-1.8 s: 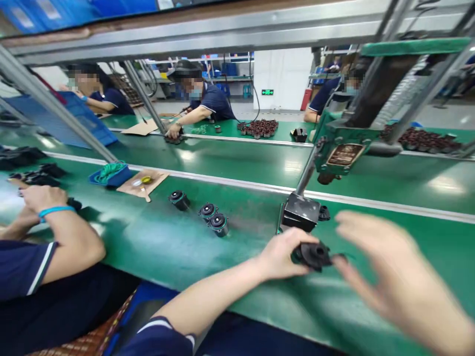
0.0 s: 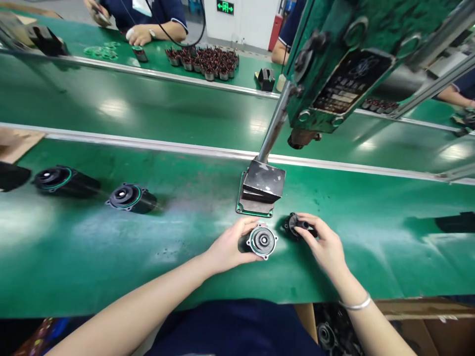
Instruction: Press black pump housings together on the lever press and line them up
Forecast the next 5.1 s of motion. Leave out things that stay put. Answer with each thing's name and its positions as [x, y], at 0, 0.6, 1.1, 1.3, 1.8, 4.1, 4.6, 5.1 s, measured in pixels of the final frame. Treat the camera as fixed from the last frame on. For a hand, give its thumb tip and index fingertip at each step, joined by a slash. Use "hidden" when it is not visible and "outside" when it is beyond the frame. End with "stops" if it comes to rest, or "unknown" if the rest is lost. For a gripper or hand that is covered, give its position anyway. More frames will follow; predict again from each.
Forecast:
black pump body with green seal: [260, 240] [254, 244] [257, 245] [257, 247] [260, 250] [257, 172] [248, 169] [260, 204]
black pump cover with spout: [296, 226] [269, 242] [272, 244] [273, 244] [275, 248] [268, 160] [259, 159] [275, 198]
left hand: [263, 262]/[261, 222] [263, 261]/[263, 224] [264, 260]/[262, 225] [263, 259]/[262, 225] [262, 259]/[262, 223] [286, 187]/[277, 154] [285, 186]/[276, 155] [290, 236]/[286, 202]
right hand: [298, 231]/[299, 224] [266, 247]/[266, 235] stops

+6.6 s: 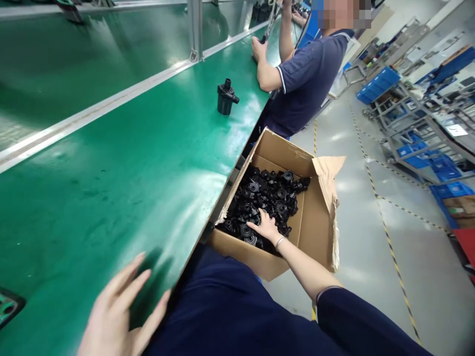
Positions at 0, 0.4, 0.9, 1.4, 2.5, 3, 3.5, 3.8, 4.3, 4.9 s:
bunch of black pump covers: [260, 222] [260, 222] [260, 222] [265, 228] [264, 231] [265, 231] [265, 232] [265, 229] [281, 211] [187, 159]
left hand: [163, 291]/[148, 268] [236, 259]/[246, 243] [230, 258]/[241, 244] [258, 246]/[256, 215] [262, 246]/[257, 217] [265, 243]/[259, 220] [267, 237]/[261, 219] [267, 233]/[259, 218] [281, 218]/[274, 199] [191, 192]/[165, 145]
right hand: [252, 224]/[261, 214] [254, 220]/[259, 214] [254, 220]/[258, 216] [278, 224]/[284, 225] [272, 225]/[270, 229] [272, 222]/[265, 230] [272, 221]/[264, 229] [273, 220]/[264, 227] [287, 207]/[280, 206] [206, 147]/[189, 151]

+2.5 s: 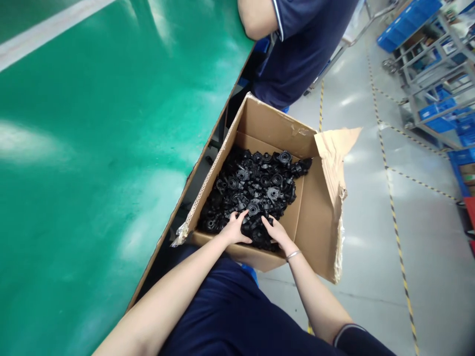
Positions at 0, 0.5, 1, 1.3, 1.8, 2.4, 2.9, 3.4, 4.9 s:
bunch of black pump covers: [255, 224] [257, 225] [257, 226] [257, 223] [272, 206] [58, 173] outside outside outside
left hand: [251, 245]/[247, 211] [255, 241]/[250, 213] [257, 235]/[251, 213] [256, 232]/[249, 211] [269, 221]/[263, 193] outside outside outside unknown
right hand: [265, 218]/[264, 221] [263, 216]/[257, 223] [263, 214]/[256, 223] [265, 213]/[256, 221] [280, 202]/[272, 198] [69, 147]/[76, 151] outside outside unknown

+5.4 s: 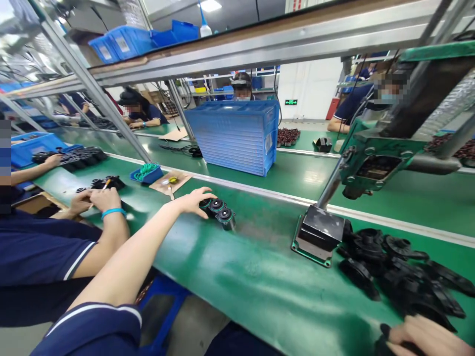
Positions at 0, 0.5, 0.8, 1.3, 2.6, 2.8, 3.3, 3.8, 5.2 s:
black pump cover with spout: hidden [340, 313] [347, 311] [353, 310] [314, 278] [314, 278] [315, 279] [316, 281] [346, 210]
black pump body with green seal: [226, 218] [250, 249] [260, 257] [312, 288] [304, 286] [304, 286] [304, 287] [303, 284] [333, 218]
black pump body with green seal: [216, 208] [242, 230] [245, 231] [249, 234] stops
black pump body with green seal: [206, 205] [229, 224] [230, 224] stops
left hand: [208, 219]/[216, 199] [226, 244]/[241, 218] [245, 265]/[268, 244] [320, 315]/[317, 277] [319, 313]/[315, 269] [319, 313]/[315, 269] [319, 313]/[314, 270] [318, 310]/[316, 268] [350, 231]/[342, 202]

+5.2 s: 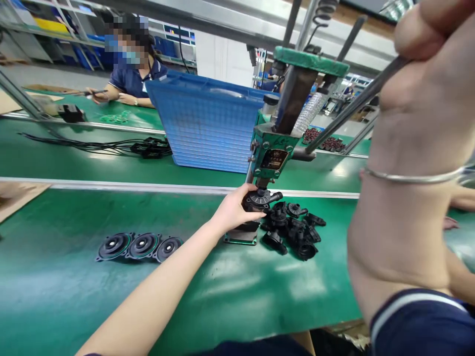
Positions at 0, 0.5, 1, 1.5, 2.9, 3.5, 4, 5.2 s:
black pump cover with spout: [260, 198] [261, 198] [248, 262] [249, 268] [283, 268] [287, 281] [252, 274] [243, 277]
black pump body with green seal: [252, 208] [253, 208] [234, 267] [236, 272] [246, 281] [244, 281] [239, 284] [237, 285]
left hand: [264, 216]/[257, 191] [264, 215]/[257, 191] [243, 276]/[246, 251] [247, 288]/[238, 242] [237, 275]/[246, 270] [249, 302]/[243, 260] [251, 304]/[245, 264] [248, 301]/[244, 263]

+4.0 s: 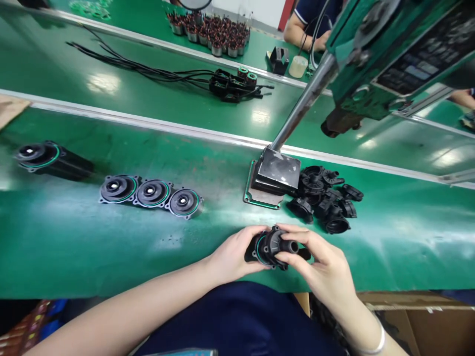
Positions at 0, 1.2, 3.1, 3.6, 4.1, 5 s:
black pump cover with spout: [282, 246] [270, 247] [308, 149] [305, 152] [308, 184] hidden
black pump body with green seal: [260, 248] [257, 248] [293, 163] [291, 163] [294, 193] hidden
left hand: [272, 270]/[268, 230] [269, 266]/[268, 229] [309, 178]/[305, 141] [306, 177]/[304, 142] [311, 206]/[312, 170] [250, 242]/[264, 206]
right hand: [284, 256]/[288, 241] [271, 258]/[271, 242] unknown

